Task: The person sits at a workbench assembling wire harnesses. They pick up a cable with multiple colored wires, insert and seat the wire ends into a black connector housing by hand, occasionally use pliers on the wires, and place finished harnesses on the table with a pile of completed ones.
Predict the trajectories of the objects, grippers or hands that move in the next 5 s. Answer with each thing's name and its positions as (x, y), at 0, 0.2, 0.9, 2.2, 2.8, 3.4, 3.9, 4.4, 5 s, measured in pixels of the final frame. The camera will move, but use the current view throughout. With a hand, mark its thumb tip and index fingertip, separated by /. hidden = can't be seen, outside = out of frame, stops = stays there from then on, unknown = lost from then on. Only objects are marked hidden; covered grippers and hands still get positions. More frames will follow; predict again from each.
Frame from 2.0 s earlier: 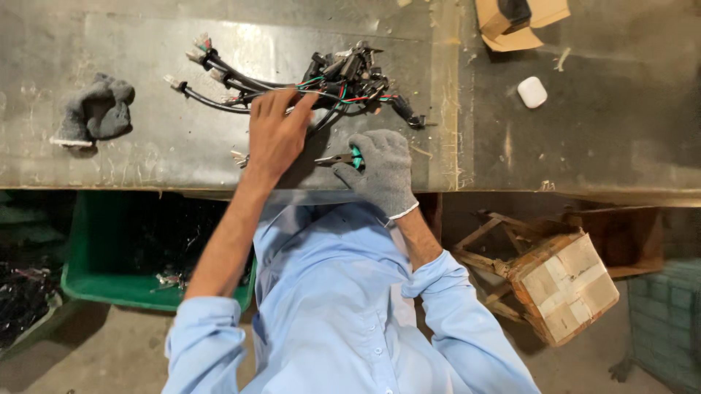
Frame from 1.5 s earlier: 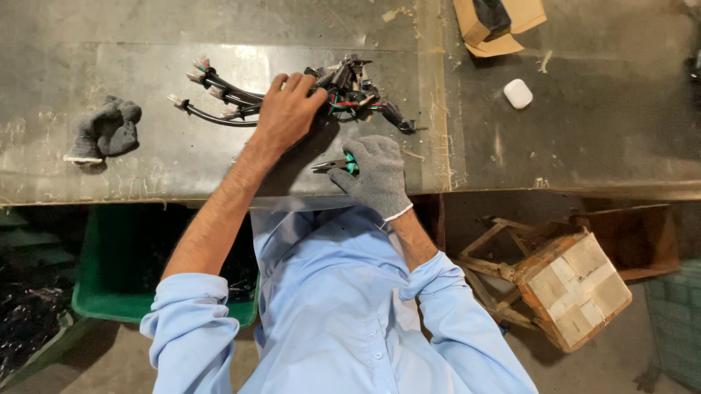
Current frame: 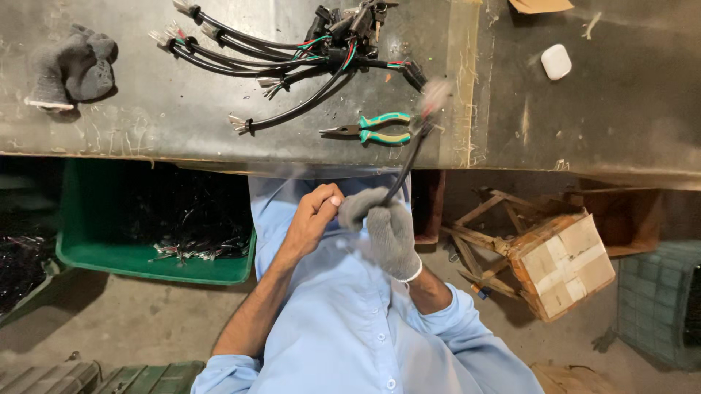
black wire harness with connector housing: (403, 173) (371, 202) (335, 201) (407, 158) (424, 168) (423, 169) (403, 179) (387, 171) (383, 156)
left hand: (336, 198)/(336, 210) (344, 200)/(341, 217) (319, 196)/(310, 194) (339, 211)/(336, 196) (341, 217)/(339, 198) (346, 217)/(343, 196) (342, 216)/(343, 197) (342, 211)/(345, 197) (349, 211)/(338, 184)
right hand: (368, 212)/(354, 221) (358, 235)/(342, 231) (353, 213)/(352, 200) (367, 194)/(361, 186) (361, 213)/(358, 194) (350, 216)/(356, 196) (344, 217)/(353, 194) (354, 206)/(356, 194) (349, 201)/(351, 190)

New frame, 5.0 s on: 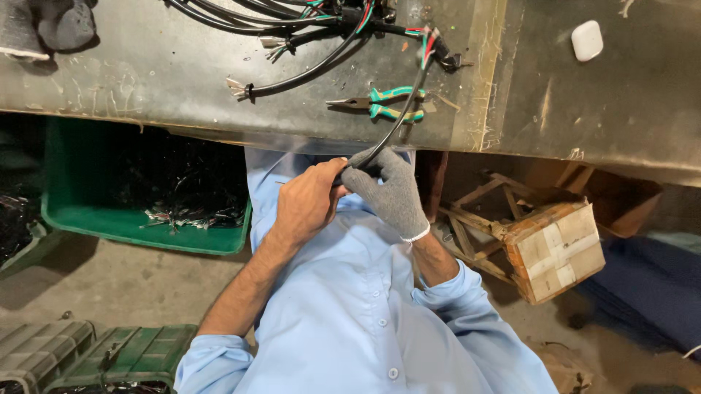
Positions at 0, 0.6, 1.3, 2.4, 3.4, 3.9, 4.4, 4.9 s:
green-handled pliers: (377, 104) (377, 104) (379, 161) (410, 78) stops
black wire harness with connector housing: (391, 132) (394, 130) (373, 116) (327, 57) (332, 52) (329, 53) (330, 56) (346, 78)
flat black case: hidden hidden hidden hidden outside outside outside (679, 121)
left hand: (350, 189)/(340, 160) (348, 187)/(341, 156) (335, 179)/(321, 152) (317, 125)/(292, 102) (321, 121)/(296, 98) (318, 122)/(295, 102) (318, 121)/(295, 101) (324, 158)/(301, 130)
right hand: (351, 178)/(354, 167) (349, 169)/(351, 163) (367, 155)/(378, 146) unknown

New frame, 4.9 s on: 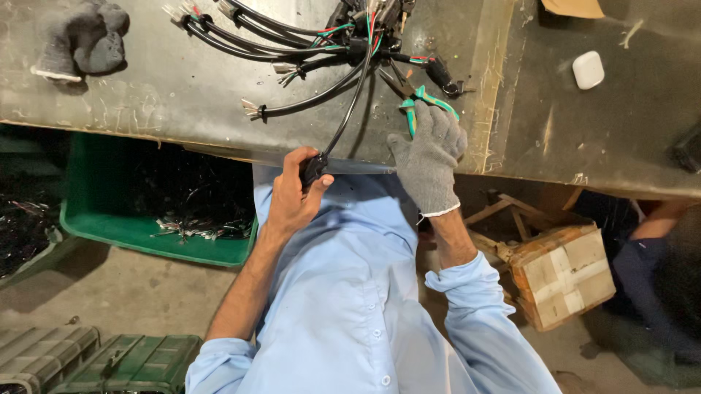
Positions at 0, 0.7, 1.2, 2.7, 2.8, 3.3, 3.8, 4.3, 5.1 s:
green-handled pliers: (414, 101) (411, 186) (388, 185) (351, 211) (352, 211) (345, 205) (340, 200) (350, 201) (346, 197)
black wire harness with connector housing: (354, 101) (375, 132) (384, 149) (363, 136) (364, 134) (363, 130) (361, 125) (368, 135) (364, 127)
left hand: (330, 176)/(309, 149) (341, 208)/(334, 179) (332, 211)/(332, 189) (331, 206)/(319, 185) (331, 205)/(319, 185) (326, 198)/(319, 178) (324, 198)/(314, 173) (327, 201)/(323, 186) (331, 193)/(318, 175)
right hand: (388, 140)/(422, 97) (380, 180)/(385, 181) (360, 178)/(355, 180) (343, 224)/(352, 208) (342, 224)/(354, 211) (334, 216)/(348, 205) (329, 209)/(340, 198) (337, 210)/(345, 191) (335, 206)/(346, 195)

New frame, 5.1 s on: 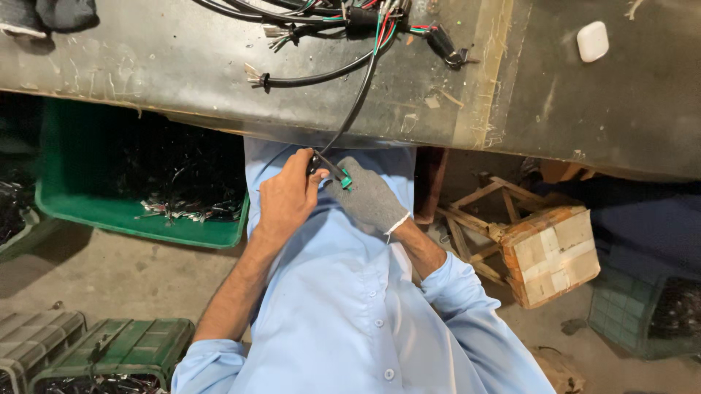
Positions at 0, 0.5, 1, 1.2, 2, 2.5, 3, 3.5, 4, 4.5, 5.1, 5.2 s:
green-handled pliers: (341, 175) (345, 178) (345, 177) (368, 151) (377, 100) (391, 100) stops
black wire harness with connector housing: (359, 101) (358, 98) (223, 174) (91, 193) hidden hidden hidden hidden hidden hidden hidden hidden
black wire harness with connector housing: (343, 71) (343, 71) (343, 71) (343, 71) (351, 57) (354, 144) (356, 160) (389, 137) (419, 182) (444, 162) (436, 147) (435, 143)
left hand: (325, 170)/(311, 152) (324, 171)/(307, 151) (252, 183)/(210, 154) (165, 180)/(152, 166) (334, 65)/(326, 53) (320, 155)/(315, 133) (322, 148)/(300, 144) (335, 177)/(329, 134) (332, 176)/(326, 163) (337, 173)/(346, 157) (346, 178)/(352, 162) (344, 179)/(353, 165)
right hand: (329, 184)/(340, 173) (334, 189)/(344, 169) (336, 191)/(341, 169) (355, 159)/(363, 138) (365, 110)/(384, 75) (378, 145)/(379, 137) (351, 186)/(355, 158) (365, 157)/(359, 156) (348, 181)/(352, 170) (364, 171)/(374, 160) (359, 177)/(367, 166) (357, 180)/(365, 167)

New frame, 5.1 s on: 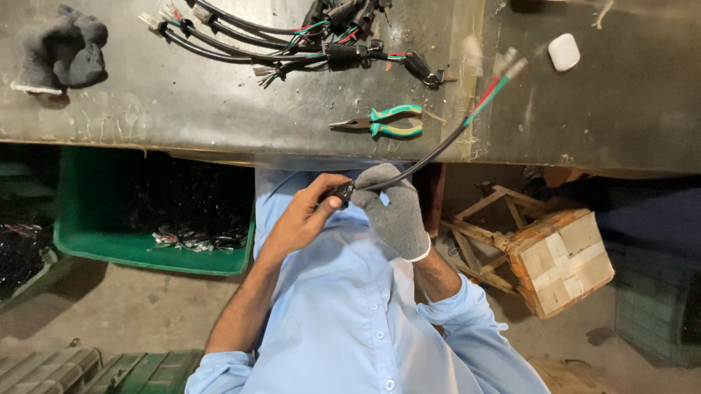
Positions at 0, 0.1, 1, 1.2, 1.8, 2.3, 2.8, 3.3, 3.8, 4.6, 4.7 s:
green-handled pliers: (377, 123) (377, 123) (377, 123) (377, 123) (377, 123) (377, 123) (379, 126) (384, 173) (378, 172) (354, 200) (355, 201)
black wire harness with connector housing: (422, 163) (420, 160) (390, 153) (390, 154) (397, 153) (374, 128) (372, 128) (377, 136) (381, 138) (382, 147) (382, 148)
left hand: (343, 199)/(348, 183) (341, 200)/(349, 186) (340, 201)/(346, 192) (344, 201)/(349, 191) (350, 203)/(345, 177) (321, 181)/(325, 171) (316, 179)/(320, 169) (336, 206)/(323, 178) (338, 209)/(328, 186) (337, 212)/(331, 196) (335, 210)/(331, 197)
right hand: (355, 196)/(361, 186) (353, 200)/(360, 187) (342, 201)/(353, 190) (347, 201)/(357, 194) (353, 194)/(355, 193) (362, 171)/(375, 141) (360, 169)/(388, 117) (364, 169)/(371, 157) (354, 172)/(349, 179) (350, 205)/(347, 189) (352, 206)/(351, 193)

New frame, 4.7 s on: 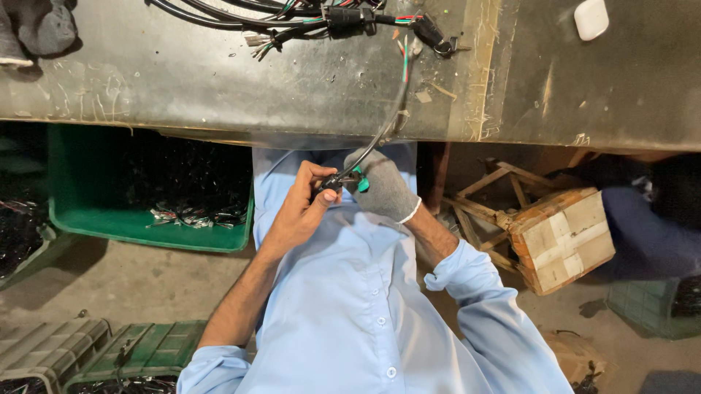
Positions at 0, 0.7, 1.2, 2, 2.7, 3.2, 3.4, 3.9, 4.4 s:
green-handled pliers: (356, 181) (350, 188) (344, 186) (343, 182) (347, 181) (342, 177) (339, 165) (355, 94) (351, 92)
black wire harness with connector housing: (386, 125) (367, 111) (367, 110) (367, 106) (372, 134) (364, 107) (247, 180) hidden hidden
black wire harness with connector housing: (260, 25) (260, 25) (260, 25) (260, 25) (260, 25) (260, 25) (260, 25) (260, 25) (243, 14)
left hand: (335, 191)/(331, 177) (331, 181)/(316, 163) (325, 177)/(316, 156) (325, 175)/(311, 154) (324, 176)/(325, 167) (328, 173)/(312, 155) (265, 165)/(246, 155) (223, 128)/(199, 113) (280, 17)/outside
right hand: (353, 185)/(352, 171) (341, 201)/(354, 187) (334, 196)/(348, 184) (334, 193)/(342, 179) (337, 189)/(342, 172) (326, 186)/(336, 170) (330, 179)/(336, 157) (342, 109)/(357, 75) (338, 105)/(353, 69)

